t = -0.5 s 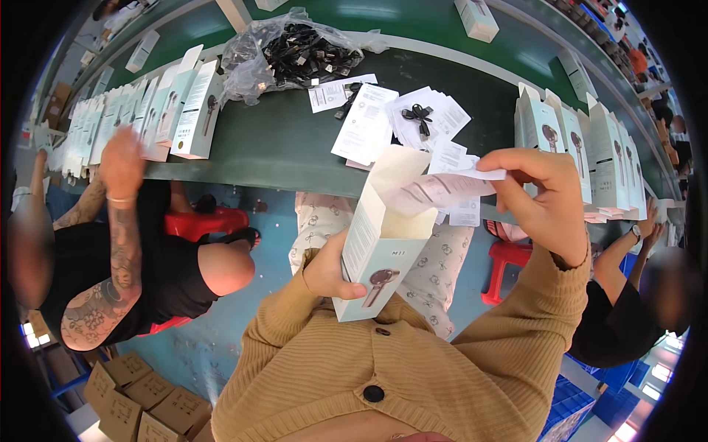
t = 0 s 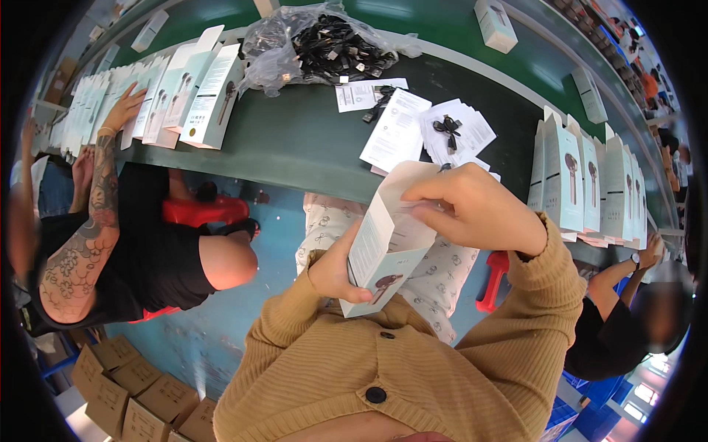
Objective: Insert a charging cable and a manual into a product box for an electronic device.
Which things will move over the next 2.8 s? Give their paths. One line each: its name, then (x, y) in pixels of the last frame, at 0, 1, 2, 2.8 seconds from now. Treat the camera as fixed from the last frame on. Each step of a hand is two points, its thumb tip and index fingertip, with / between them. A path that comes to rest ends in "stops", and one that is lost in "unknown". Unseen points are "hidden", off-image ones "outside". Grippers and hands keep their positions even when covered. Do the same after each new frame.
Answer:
open white and pale blue product box: (387, 245) (371, 236) (538, 171) (612, 175)
left hand: (371, 298)/(384, 225) (358, 274)/(348, 213) (459, 282)/(432, 160) (576, 220)/(563, 171)
right hand: (421, 216)/(408, 203) (395, 212)/(400, 180) (534, 250)/(565, 208) (607, 197)/(619, 186)

